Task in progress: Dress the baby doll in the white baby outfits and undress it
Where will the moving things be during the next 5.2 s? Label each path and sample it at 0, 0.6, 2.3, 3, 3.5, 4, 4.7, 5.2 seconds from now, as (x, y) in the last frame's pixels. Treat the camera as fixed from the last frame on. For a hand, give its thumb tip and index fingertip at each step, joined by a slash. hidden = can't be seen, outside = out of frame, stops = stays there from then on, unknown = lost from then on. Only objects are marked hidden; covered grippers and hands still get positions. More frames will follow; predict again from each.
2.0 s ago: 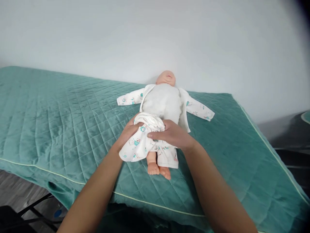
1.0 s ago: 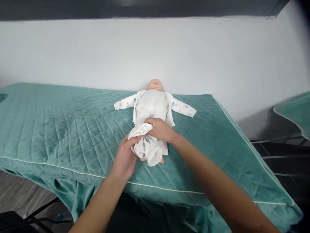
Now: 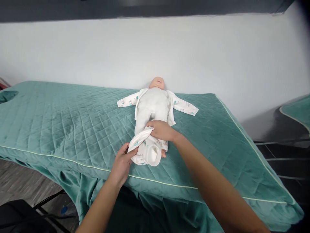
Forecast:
white printed baby pants: (148, 148) (141, 140) (150, 132) (150, 132) (150, 132) (150, 132) (149, 132) (149, 129)
baby doll: (153, 111) (153, 104) stops
left hand: (138, 147)/(137, 147) (132, 129)/(132, 127) (141, 100)/(142, 99) (142, 100)/(138, 97) (126, 103)/(123, 96) (147, 117)/(146, 117) (142, 108)/(140, 111) (142, 108)/(140, 111)
right hand: (148, 131)/(147, 132) (146, 135)/(146, 130) (172, 108)/(173, 107) (171, 104)/(172, 108) (171, 104)/(175, 105) (182, 107)/(186, 106) (148, 120)/(152, 118) (151, 115)/(156, 121)

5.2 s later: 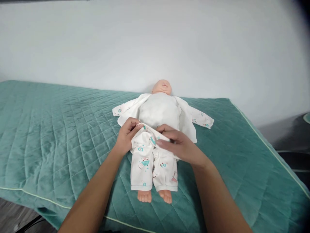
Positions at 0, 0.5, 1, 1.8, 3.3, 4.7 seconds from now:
white printed baby pants: (154, 157) (156, 147) stops
left hand: (143, 124)/(140, 127) (137, 118)/(134, 121) (141, 126)/(143, 124) (143, 128)/(148, 123) (148, 113)/(146, 115) (146, 109)/(147, 109)
right hand: (157, 141)/(164, 149) (182, 117)/(188, 127) (175, 127)/(178, 126) (178, 126)/(178, 127) (176, 120)/(178, 119) (169, 117)/(176, 118)

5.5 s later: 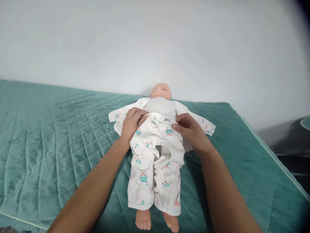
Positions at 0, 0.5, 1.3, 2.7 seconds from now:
left hand: (147, 116)/(149, 115) (147, 117)/(148, 118) (140, 122)/(140, 118) (149, 126)/(153, 121)
right hand: (172, 124)/(178, 122) (171, 126)/(176, 127) (173, 120)/(179, 131) (169, 129)/(175, 125)

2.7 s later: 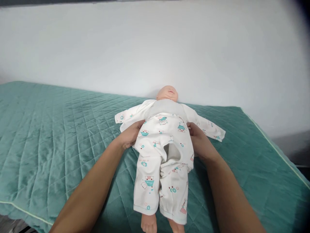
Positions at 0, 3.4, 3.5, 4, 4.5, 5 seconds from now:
left hand: (156, 130)/(159, 125) (152, 120)/(148, 119) (150, 122)/(146, 115) (147, 118)/(147, 117) (155, 118)/(155, 118) (152, 114)/(152, 116)
right hand: (176, 134)/(182, 129) (182, 126)/(184, 127) (183, 127)/(186, 126) (185, 127)/(189, 121) (187, 122)/(184, 123) (184, 120)/(181, 119)

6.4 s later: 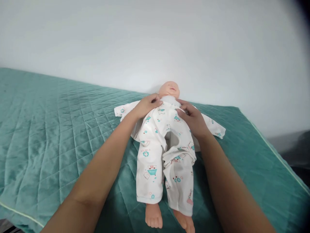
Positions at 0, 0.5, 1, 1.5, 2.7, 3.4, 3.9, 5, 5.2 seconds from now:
white printed baby pants: (166, 152) (169, 146) (169, 144) (167, 143) (167, 149) (169, 153) (168, 152) (167, 160) (167, 163)
baby doll: (168, 115) (169, 114) (169, 114) (169, 116) (168, 126) stops
left hand: (163, 102)/(157, 105) (158, 96)/(155, 97) (157, 97)/(155, 98) (156, 102)/(161, 101) (138, 126)/(141, 114) (142, 128)/(144, 124) (139, 126)/(142, 125) stops
right hand: (177, 110)/(180, 114) (177, 100)/(180, 103) (177, 98)/(183, 103) (182, 106)/(177, 102) (168, 191)/(164, 188) (199, 220)/(190, 204) (186, 204)/(181, 203) (180, 230)/(176, 226) outside

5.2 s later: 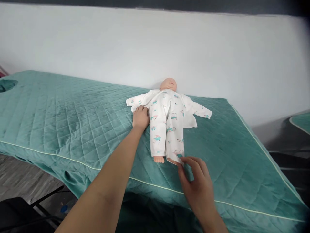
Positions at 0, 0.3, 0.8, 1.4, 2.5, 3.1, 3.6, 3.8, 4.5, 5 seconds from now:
left hand: (146, 112)/(148, 112) (146, 112)/(148, 112) (146, 112)/(148, 111) (150, 114)/(150, 112) (160, 128)/(162, 121) unknown
right hand: (179, 164)/(178, 159) (166, 158)/(163, 152) (169, 156)/(166, 156) (189, 129)/(185, 125) (174, 128)/(173, 124) (176, 128)/(174, 128) (176, 129)/(175, 128) (176, 129)/(175, 128) (188, 123)/(188, 121) (191, 122)/(197, 120)

